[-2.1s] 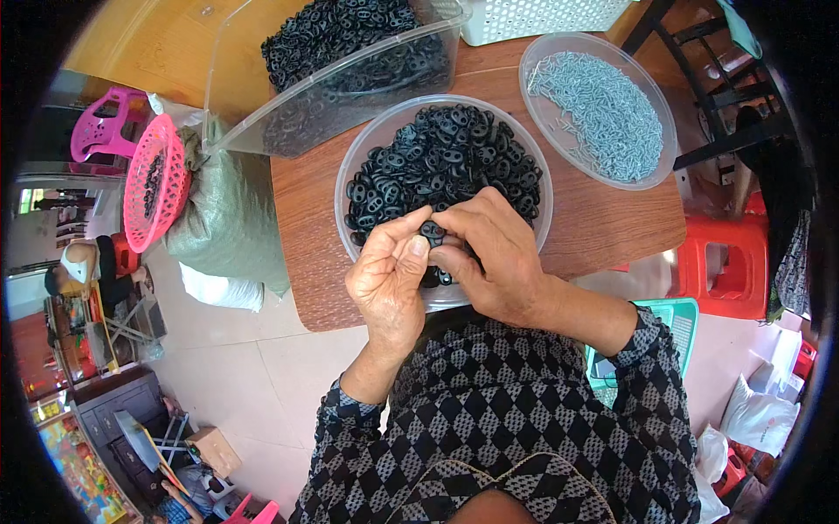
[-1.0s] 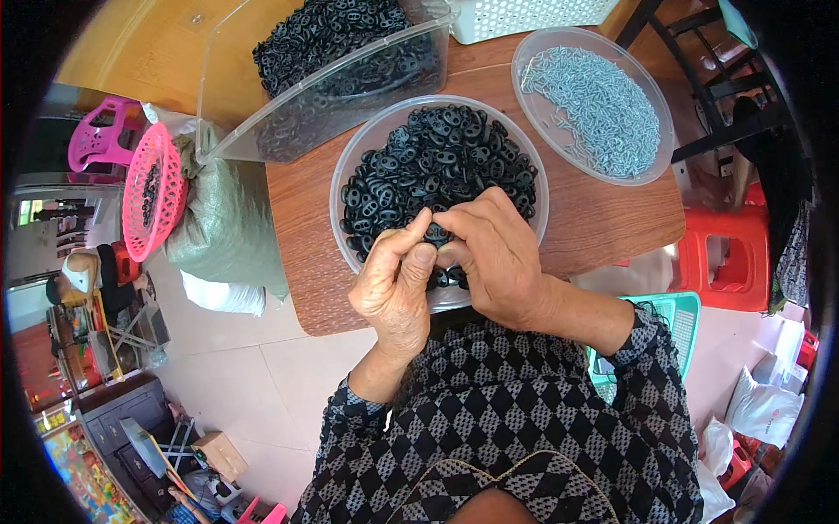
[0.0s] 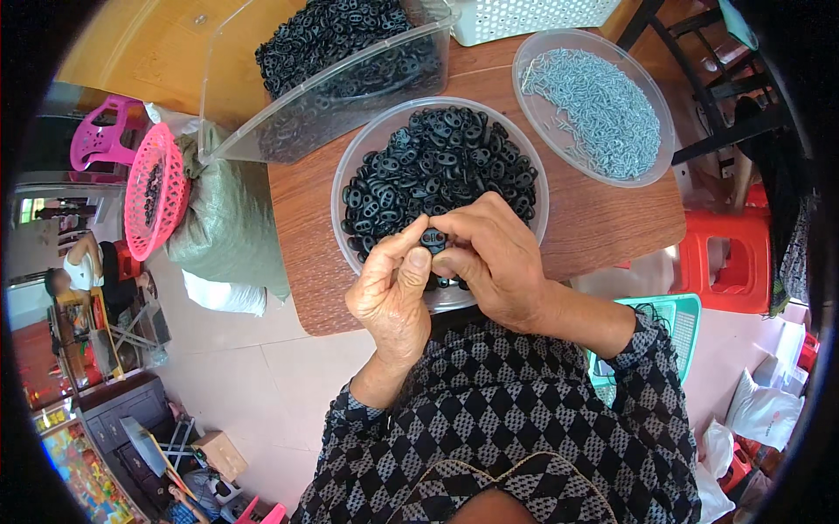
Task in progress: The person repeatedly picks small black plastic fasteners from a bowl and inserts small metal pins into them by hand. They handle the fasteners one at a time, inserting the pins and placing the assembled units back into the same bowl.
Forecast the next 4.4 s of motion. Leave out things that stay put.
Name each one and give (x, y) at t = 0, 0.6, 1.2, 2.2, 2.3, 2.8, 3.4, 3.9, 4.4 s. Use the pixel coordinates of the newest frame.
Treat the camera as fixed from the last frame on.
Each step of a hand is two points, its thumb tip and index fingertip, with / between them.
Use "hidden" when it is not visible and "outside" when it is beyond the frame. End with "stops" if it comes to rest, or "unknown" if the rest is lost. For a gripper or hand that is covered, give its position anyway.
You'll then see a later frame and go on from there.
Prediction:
black plastic cord fastener: (433, 240) (434, 242) (435, 247) (426, 246) (425, 247) (436, 240) (433, 239) (436, 249) (434, 257)
right hand: (438, 264)/(441, 225) (445, 256)/(446, 226) (446, 265)/(447, 236) (444, 252)/(440, 238) (444, 251)/(441, 240) (453, 238)/(457, 242) (440, 263)/(446, 239) (440, 271)/(445, 239) (439, 278)/(441, 241)

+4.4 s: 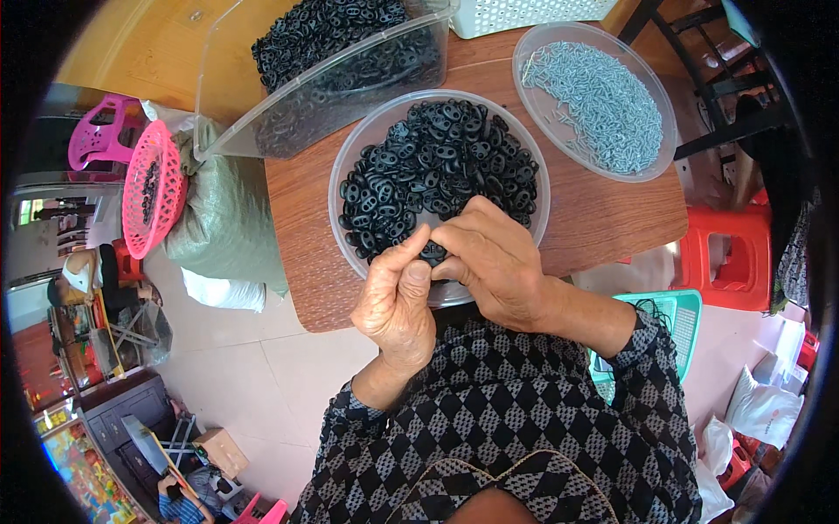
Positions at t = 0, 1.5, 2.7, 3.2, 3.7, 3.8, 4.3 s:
black plastic fastener insert: hidden hidden hidden hidden hidden (451, 226) (433, 226)
left hand: (427, 266)/(415, 236) (432, 231)/(438, 206) (443, 234)/(454, 211) (444, 234)/(461, 212) (444, 232)/(460, 212) (433, 231)/(452, 210) (426, 229)/(428, 213)
right hand: (438, 274)/(441, 236) (530, 38)/(522, 38) (561, 135)/(558, 124) (582, 130)/(577, 122) (549, 114)/(550, 110) stops

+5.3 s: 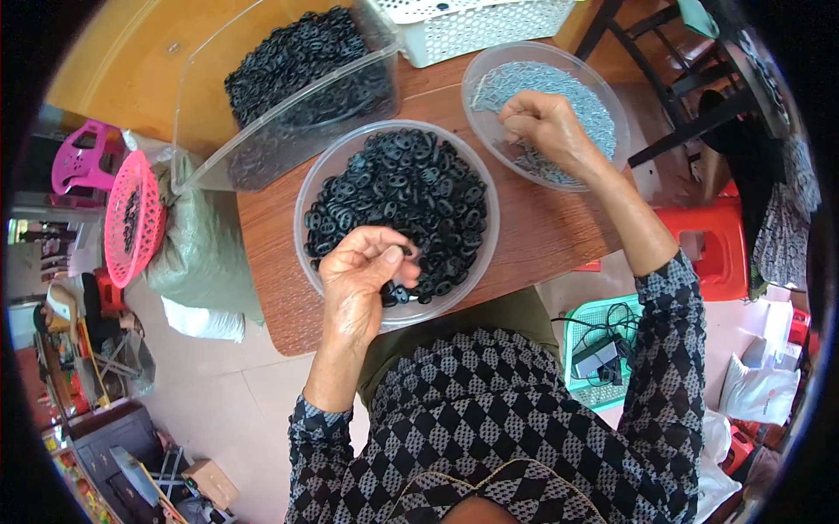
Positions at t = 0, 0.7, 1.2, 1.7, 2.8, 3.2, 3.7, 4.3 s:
black plastic fastener insert: (404, 250) (414, 257) hidden hidden (392, 247) (389, 244) (380, 244) (389, 246)
small metal spring pin: hidden hidden hidden (409, 239) (396, 238) stops
left hand: (397, 248)/(400, 242) (404, 247)/(410, 247) (424, 238)/(416, 218) (410, 251)/(404, 243) (382, 245)/(384, 243) (380, 242)/(388, 232) (368, 238)/(383, 239) (377, 247)/(382, 233)
right hand: (505, 120)/(505, 122) (508, 112)/(505, 117) (453, 180)/(453, 189) (410, 224)/(411, 232) (438, 218)/(436, 224) (404, 236)/(401, 237) (400, 228)/(399, 233) (401, 230)/(400, 234)

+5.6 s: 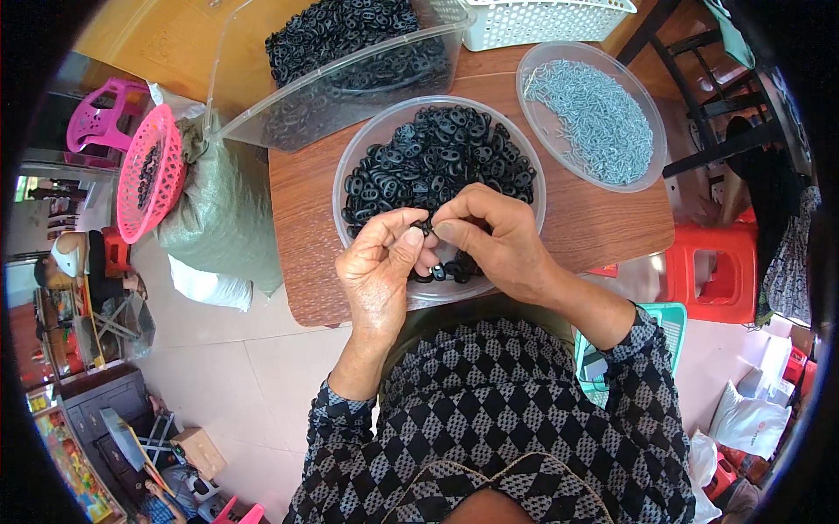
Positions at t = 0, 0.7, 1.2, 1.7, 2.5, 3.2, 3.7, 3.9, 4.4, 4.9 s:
black plastic fastener insert: (421, 228) (424, 233) (426, 234) (427, 235) (386, 207) (390, 224) (401, 219) (402, 219) (409, 221) (414, 226)
small metal spring pin: (430, 225) (430, 229) (430, 232) (428, 231) (393, 204) (396, 220) (407, 214) (407, 214) (413, 216) (415, 220)
left hand: (418, 228)/(421, 213) (423, 237)/(423, 216) (423, 240)/(425, 220) (425, 237)/(426, 219) (387, 208)/(380, 183) (389, 225)/(386, 205) (399, 223)/(398, 201) (401, 225)/(399, 204) (408, 225)/(406, 212) (405, 225)/(409, 218)
right hand: (445, 231)/(445, 231) (442, 230)/(441, 229) (444, 231)/(444, 234) (443, 230)/(449, 234) (436, 194)/(437, 184) (440, 241)/(442, 233) (442, 236)/(430, 221) (443, 231)/(430, 216) (433, 218)/(430, 210) (443, 226)/(440, 212)

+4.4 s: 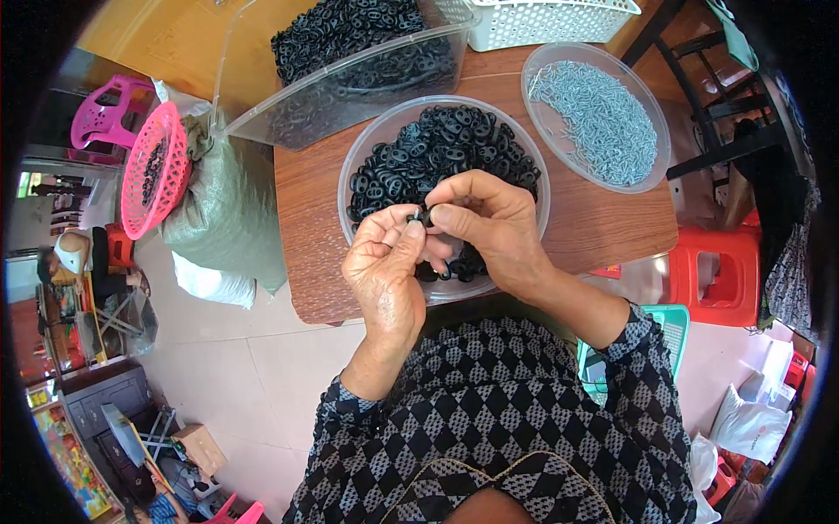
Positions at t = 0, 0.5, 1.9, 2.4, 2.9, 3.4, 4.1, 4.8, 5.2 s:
black plastic fastener insert: (414, 217) (419, 222) hidden (419, 225) (421, 227) (430, 230) (432, 235) (432, 240) (436, 243)
black plastic fastener shell: (429, 216) (432, 222) (426, 210) (424, 214) (425, 219) (433, 219) (434, 227) (434, 234) (438, 238)
right hand: (439, 214)/(435, 206) (448, 222)/(445, 208) (436, 205)/(439, 202) (438, 209)/(439, 207) (441, 232)/(443, 216) (446, 243)/(449, 213) (445, 249)/(449, 222) (444, 253)/(447, 216) (451, 256)/(451, 223)

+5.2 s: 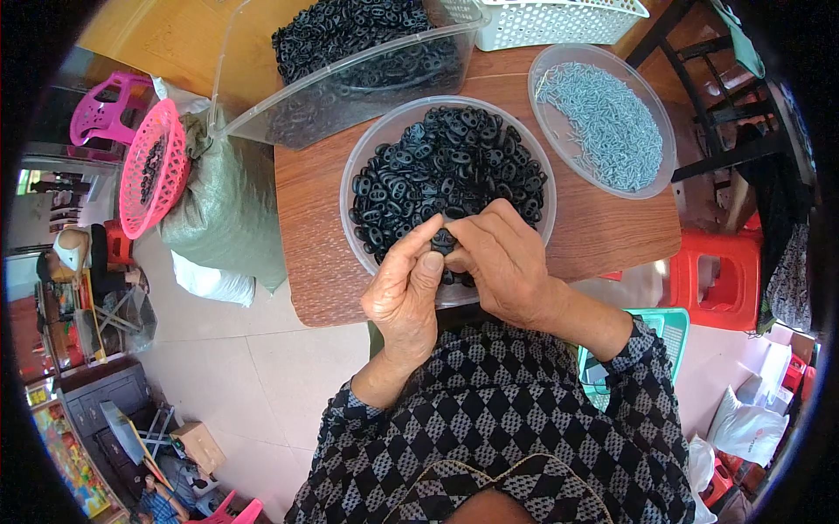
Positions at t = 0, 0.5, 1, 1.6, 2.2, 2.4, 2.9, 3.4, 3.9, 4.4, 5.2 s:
black plastic fastener insert: (442, 245) (441, 244) (440, 247) (441, 249) (441, 242) (444, 244) (446, 247) (445, 251) (447, 258) (452, 242) (450, 210)
black plastic fastener shell: (443, 240) (444, 240) (442, 244) (444, 245) (442, 238) (446, 239) (447, 243) (447, 247) (448, 256) (453, 239) (453, 207)
left hand: (448, 256)/(431, 221) (440, 254)/(425, 220) (437, 257)/(429, 226) (434, 258)/(427, 229) (435, 251)/(429, 224) (437, 248)/(431, 219) (443, 256)/(435, 223) (443, 257)/(434, 226) (439, 259)/(433, 236) (441, 246)/(440, 225) (446, 213)/(443, 184)
right hand: (456, 258)/(457, 226) (459, 250)/(459, 235) (457, 244)/(458, 244) (458, 244)/(459, 246) (459, 256)/(463, 244) (455, 266)/(465, 243) (454, 267)/(466, 244) (453, 267)/(462, 245) (458, 273)/(461, 255) (462, 258)/(470, 240) (460, 233)/(470, 225)

